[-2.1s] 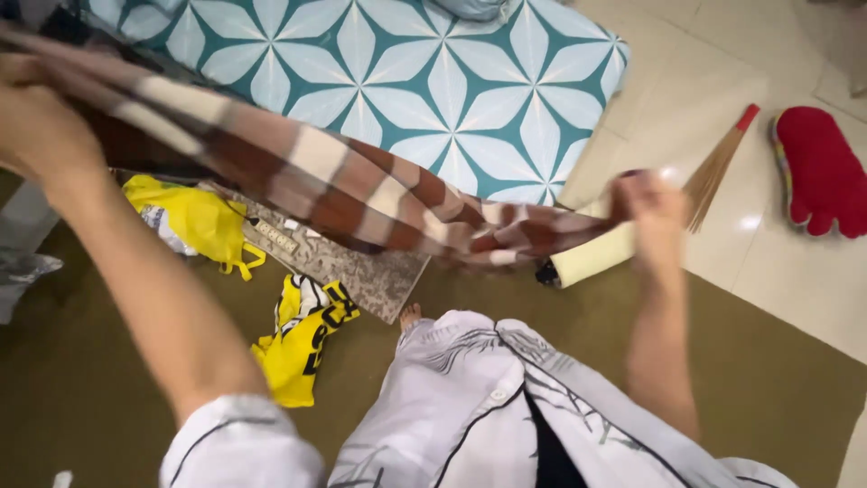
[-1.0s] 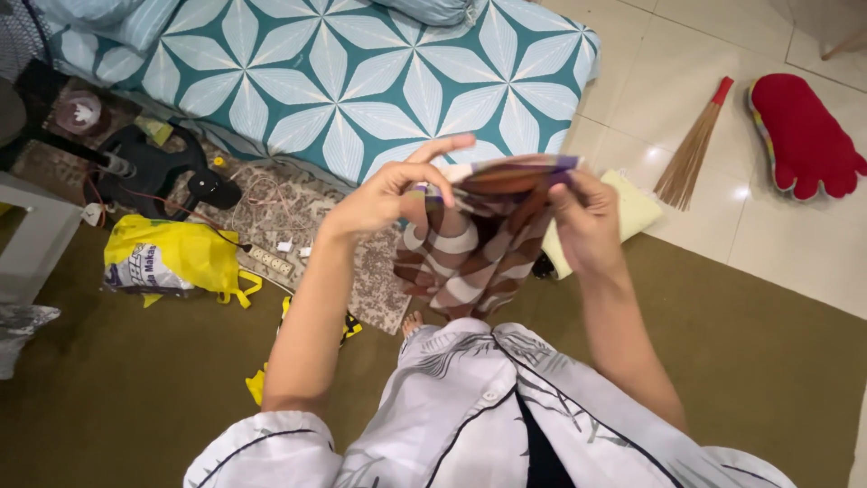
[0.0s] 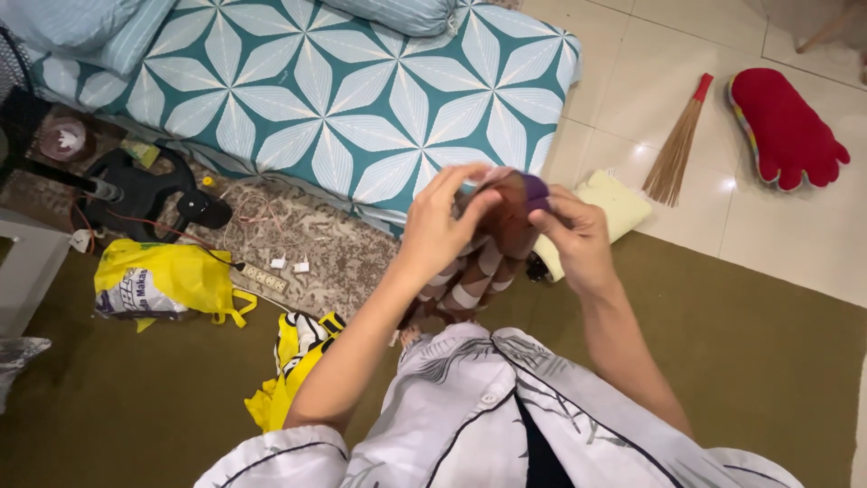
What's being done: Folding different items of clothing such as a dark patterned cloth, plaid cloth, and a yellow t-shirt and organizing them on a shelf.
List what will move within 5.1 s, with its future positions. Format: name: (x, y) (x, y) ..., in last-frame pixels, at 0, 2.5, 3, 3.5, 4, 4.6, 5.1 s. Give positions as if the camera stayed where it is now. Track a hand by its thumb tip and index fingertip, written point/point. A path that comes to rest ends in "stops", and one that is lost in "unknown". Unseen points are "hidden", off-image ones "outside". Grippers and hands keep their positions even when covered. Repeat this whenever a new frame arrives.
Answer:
brown plaid cloth: (490, 244) (435, 106) (403, 78) (398, 186) (410, 158) (421, 175) (414, 176)
left hand: (493, 197)/(487, 174) outside (56, 158)/(26, 135) (191, 266)/(183, 261) (262, 161)/(258, 160) (349, 175)/(320, 171) (354, 175)/(335, 172)
right hand: (531, 216)/(525, 209) outside (730, 121)/(762, 100) (589, 248)/(592, 240) (551, 170)/(554, 166) (498, 174)/(527, 175) (474, 170)/(479, 165)

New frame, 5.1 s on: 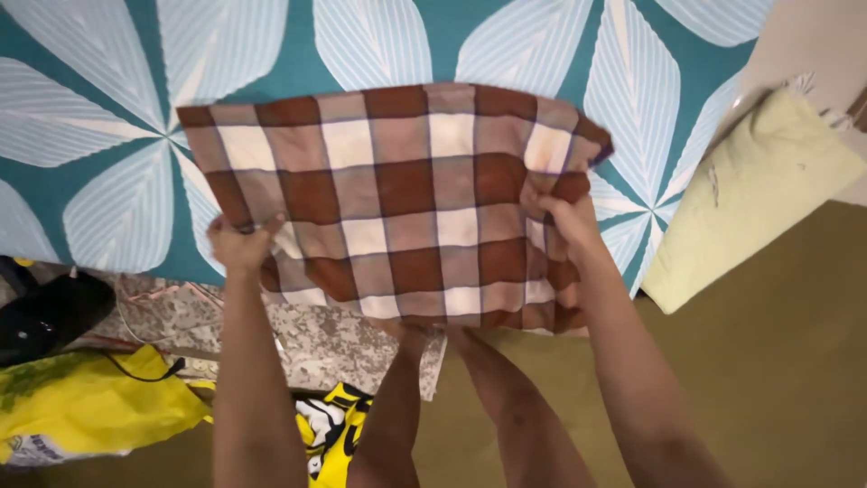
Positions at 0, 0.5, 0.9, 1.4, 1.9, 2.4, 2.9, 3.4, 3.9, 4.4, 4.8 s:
brown plaid cloth: (404, 210) (273, 169) (400, 216) (427, 193) (437, 178) (424, 177) (626, 395) outside outside hidden hidden
left hand: (280, 217)/(241, 212) outside (214, 437)/(214, 419) (226, 225)/(177, 207) (310, 258)/(259, 231) (375, 236)/(329, 226) (584, 467)/(568, 432) outside outside unknown
right hand: (535, 195)/(540, 168) outside (761, 257)/(730, 233) (615, 167)/(649, 132) (567, 184)/(611, 147) (506, 212)/(539, 177) outside/(655, 464) outside outside unknown

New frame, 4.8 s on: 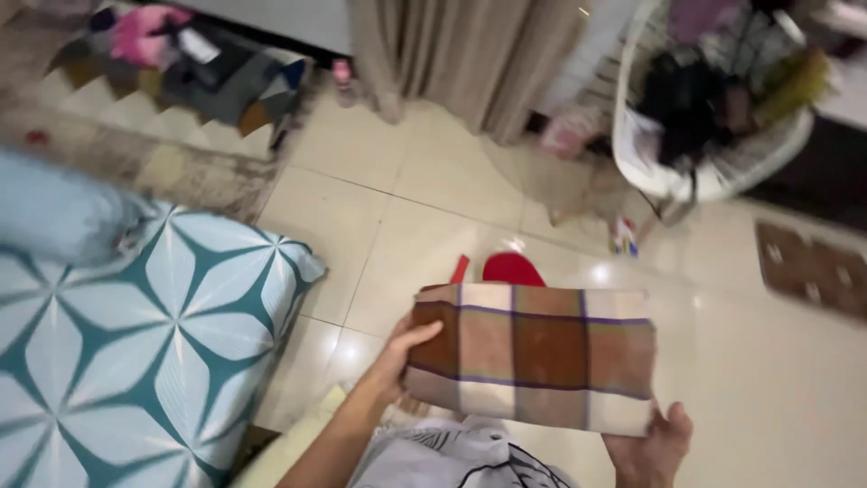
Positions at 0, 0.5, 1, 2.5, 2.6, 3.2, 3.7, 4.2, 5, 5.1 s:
brown plaid cloth: (531, 357) (384, 158) (255, 41) outside outside outside outside outside outside outside
left hand: (438, 326)/(451, 304) (305, 176)/(304, 170) (169, 38)/(174, 42) outside outside outside outside outside outside outside
right hand: (680, 404)/(622, 360) (439, 121)/(436, 108) (302, 13)/(307, 13) outside outside outside outside outside outside outside

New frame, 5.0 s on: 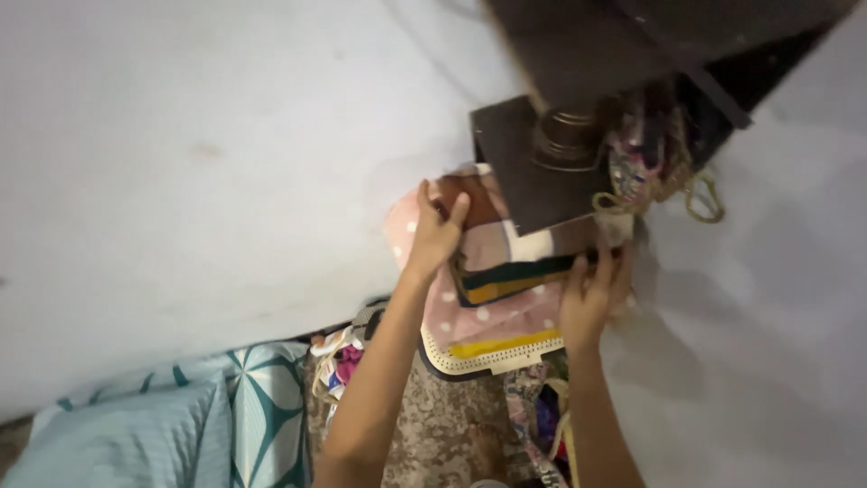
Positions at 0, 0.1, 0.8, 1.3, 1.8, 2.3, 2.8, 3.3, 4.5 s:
left hand: (464, 196)/(426, 179) (449, 224)/(434, 202) outside outside unknown
right hand: (581, 260)/(599, 238) (550, 288)/(563, 269) outside outside unknown

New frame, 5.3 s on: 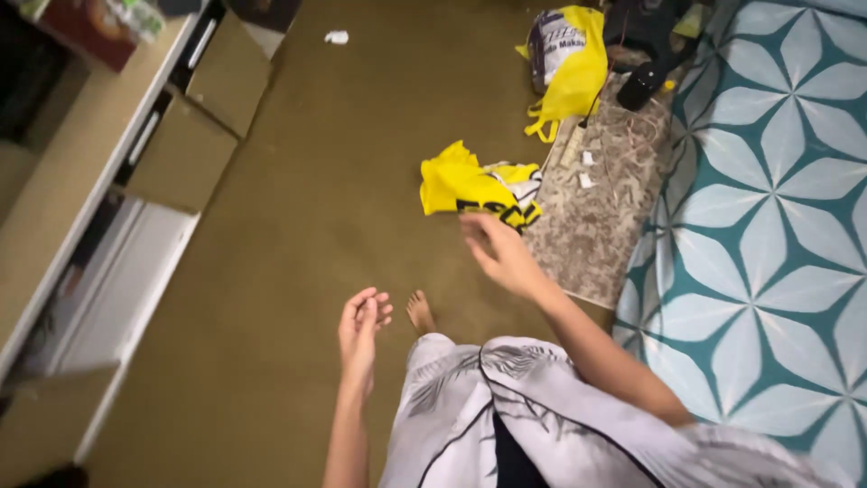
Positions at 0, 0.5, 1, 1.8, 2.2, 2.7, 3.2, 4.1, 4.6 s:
yellow cloth with black and white print: (477, 186) (477, 186) (480, 186) (483, 200) (489, 199) (475, 167) (462, 127) (510, 255) (511, 248)
left hand: (369, 302)/(374, 292) (396, 157)/(400, 159) (405, 161)/(407, 166) (404, 135)/(406, 142) (396, 147)/(397, 152) (420, 139)/(423, 142) (441, 85)/(446, 75) (574, 161)/(598, 161) (610, 255)/(623, 256)
right hand: (468, 248)/(463, 223) (483, 171)/(489, 157) (440, 165)/(447, 155) (445, 188)/(450, 183) (448, 174)/(448, 165) (463, 163)/(463, 151) (482, 91)/(489, 82) (567, 329)/(604, 341) (523, 270)/(554, 257)

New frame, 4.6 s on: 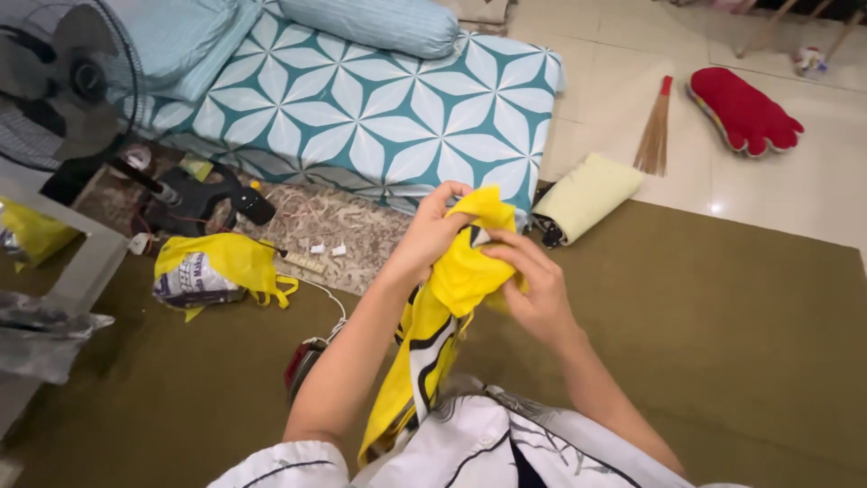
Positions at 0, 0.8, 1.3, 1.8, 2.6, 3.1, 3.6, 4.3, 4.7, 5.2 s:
yellow cloth with black and white print: (447, 305) (476, 298) (486, 305) (495, 310) (493, 307) (586, 279) (523, 292) (480, 313) (386, 301) (487, 323)
left hand: (478, 208)/(478, 198) (502, 206)/(500, 194) (533, 245)/(535, 236) (513, 232)/(504, 214) (521, 240)/(527, 229) (445, 306)/(449, 292) (309, 220)/(316, 206) (199, 225)/(210, 218) (515, 297)/(521, 294) (499, 260)/(516, 284)
right hand: (498, 282)/(487, 253) (521, 284)/(517, 276) (544, 256)/(543, 246) (552, 236)/(553, 232) (548, 243)/(550, 234) (726, 226)/(725, 232) outside outside (528, 285)/(530, 249) (485, 312)/(477, 301)

